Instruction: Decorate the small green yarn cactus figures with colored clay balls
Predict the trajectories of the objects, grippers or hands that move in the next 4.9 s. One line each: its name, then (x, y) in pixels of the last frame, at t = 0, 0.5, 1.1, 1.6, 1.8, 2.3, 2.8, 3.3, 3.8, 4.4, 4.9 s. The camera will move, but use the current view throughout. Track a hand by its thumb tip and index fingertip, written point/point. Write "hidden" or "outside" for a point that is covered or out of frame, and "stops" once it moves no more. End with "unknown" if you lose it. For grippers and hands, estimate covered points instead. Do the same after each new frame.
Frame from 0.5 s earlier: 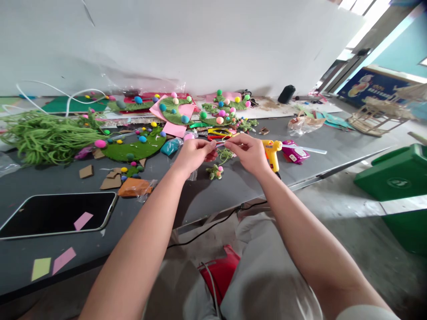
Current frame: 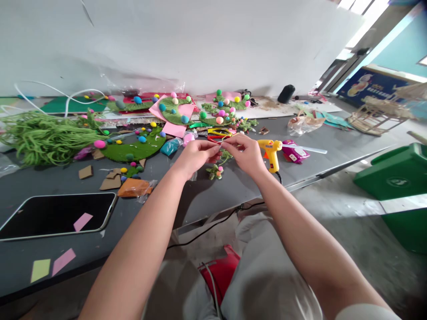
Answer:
left hand: (225, 146)/(222, 149) (222, 140)/(222, 144) (225, 148)/(222, 142) (230, 153)/(223, 140) (231, 153)/(225, 140) (230, 152)/(224, 140) (232, 157)/(223, 139) (231, 157)/(224, 138) (228, 153)/(223, 140) (227, 146)/(224, 143) (195, 124)/(191, 128)
right hand: (223, 144)/(222, 146) (217, 149)/(214, 144) (224, 141)/(222, 143) (222, 147)/(220, 150) (227, 141)/(227, 144) (222, 146)/(221, 149) (222, 148)/(220, 149) (222, 147)/(221, 144) (224, 141)/(222, 142) (222, 139)/(218, 144) (230, 135)/(225, 139)

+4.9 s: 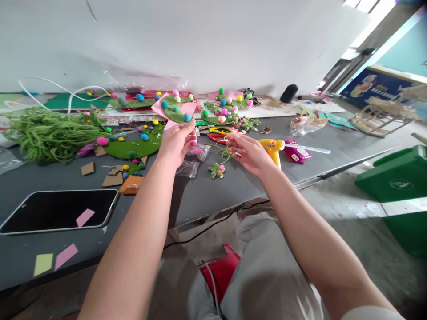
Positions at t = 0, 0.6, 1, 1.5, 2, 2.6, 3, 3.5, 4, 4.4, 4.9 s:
clear plastic bag of pink clay: (193, 158) (195, 157) (197, 155) (198, 149) (204, 146) (208, 146) (209, 148) (209, 147) (207, 144) stops
left hand: (197, 122)/(193, 126) (196, 153)/(198, 150) (196, 152)/(196, 151) (199, 149)/(201, 151) (206, 146)/(204, 151) (212, 148)/(210, 150) (209, 150)/(209, 152) (209, 148)/(208, 152) (205, 147)/(203, 151) stops
right hand: (232, 134)/(227, 138) (216, 154)/(213, 153) (206, 151)/(207, 151) (205, 149)/(205, 147) (213, 145)/(213, 147) (216, 144)/(216, 148) (213, 149)/(215, 151) (220, 142)/(222, 147) (227, 137)/(224, 135) (221, 143)/(223, 147) (219, 144)/(222, 146)

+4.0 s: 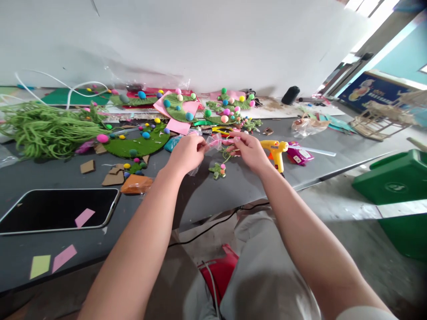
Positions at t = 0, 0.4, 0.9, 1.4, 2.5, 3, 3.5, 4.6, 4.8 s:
small blue clay lump: hidden hidden hidden hidden (207, 138) (214, 144) (220, 145) (223, 144) (223, 144)
clear plastic bag of pink clay: (212, 144) (215, 142) (215, 143) (216, 146) (197, 167) stops
left hand: (209, 147)/(207, 151) (210, 147)/(208, 151) (210, 147)/(209, 151) (210, 149)/(210, 151) (209, 151)/(214, 131) (223, 157)/(227, 136) (219, 147)/(224, 141) (222, 139)/(225, 142) (230, 146)/(227, 147)
right hand: (232, 137)/(229, 135) (225, 143)/(227, 148) (224, 144)/(226, 146) (224, 142)/(225, 144) (228, 143)/(227, 140) (221, 151)/(215, 140) (222, 147)/(226, 148) (227, 146)/(224, 139) (224, 149)/(219, 143)

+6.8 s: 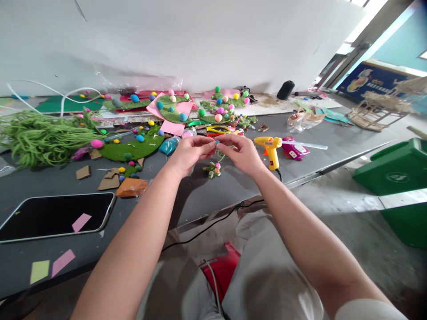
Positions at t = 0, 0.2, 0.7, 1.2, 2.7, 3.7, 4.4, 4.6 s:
left hand: (220, 143)/(216, 143) (220, 141)/(219, 147) (219, 140)/(217, 152) (219, 138)/(223, 147) (227, 147)/(227, 150) (230, 149)/(226, 155) stops
right hand: (218, 144)/(214, 140) (217, 145)/(216, 142) (215, 147)/(215, 147) (220, 143)/(217, 139) (224, 137)/(222, 137) (220, 145)/(219, 148) (221, 141)/(221, 147) (229, 133)/(229, 142)

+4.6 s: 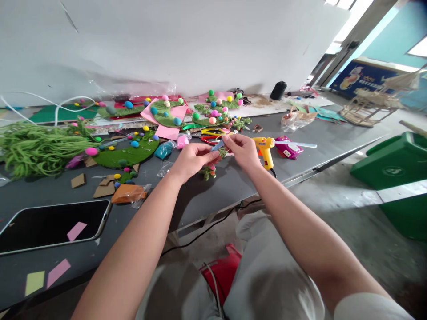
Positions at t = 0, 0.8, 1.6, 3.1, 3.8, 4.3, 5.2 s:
right hand: (222, 136)/(222, 145) (213, 145)/(213, 145) (221, 137)/(221, 144) (215, 148)/(211, 140) (223, 140)/(221, 140) (218, 152)/(211, 151) (219, 150)/(216, 149)

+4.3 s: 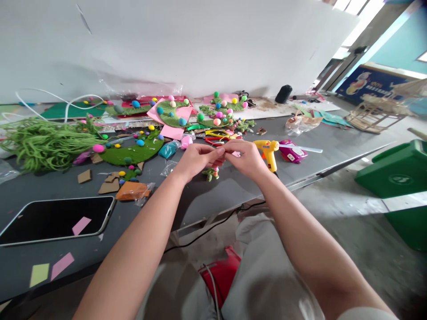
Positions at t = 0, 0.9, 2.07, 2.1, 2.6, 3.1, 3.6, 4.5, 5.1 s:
left hand: (226, 151)/(225, 156) (225, 149)/(224, 152) (223, 146)/(221, 149) (222, 145)/(221, 150) (224, 146)/(225, 151) (220, 138)/(225, 147) (229, 153)/(227, 154) (231, 159)/(230, 154) (226, 151)/(226, 153)
right hand: (222, 153)/(216, 152) (223, 151)/(220, 150) (222, 142)/(222, 145) (223, 141)/(223, 144) (215, 145)/(215, 149) (222, 143)/(220, 138) (229, 135)/(228, 142) (229, 142)/(227, 147) (224, 150)/(218, 149)

